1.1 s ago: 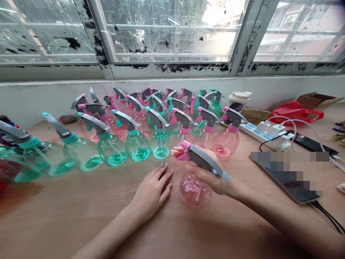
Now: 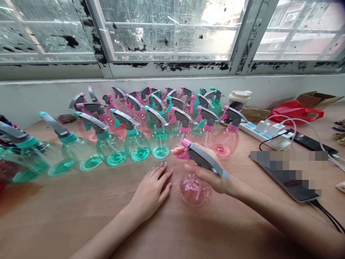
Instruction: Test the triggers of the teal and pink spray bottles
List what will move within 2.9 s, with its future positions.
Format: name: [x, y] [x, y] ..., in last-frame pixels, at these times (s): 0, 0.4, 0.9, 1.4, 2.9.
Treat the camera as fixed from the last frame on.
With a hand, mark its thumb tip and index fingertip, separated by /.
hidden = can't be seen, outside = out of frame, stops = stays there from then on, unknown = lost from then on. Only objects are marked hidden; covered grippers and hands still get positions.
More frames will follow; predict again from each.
pink spray bottle with gray handle: [196, 176] [196, 176] [196, 176] [196, 176] [274, 148]
right hand: [186, 168]/[176, 155] [187, 168]/[180, 160] [186, 166]/[191, 167] [183, 166]/[180, 162] [287, 143]/[282, 135]

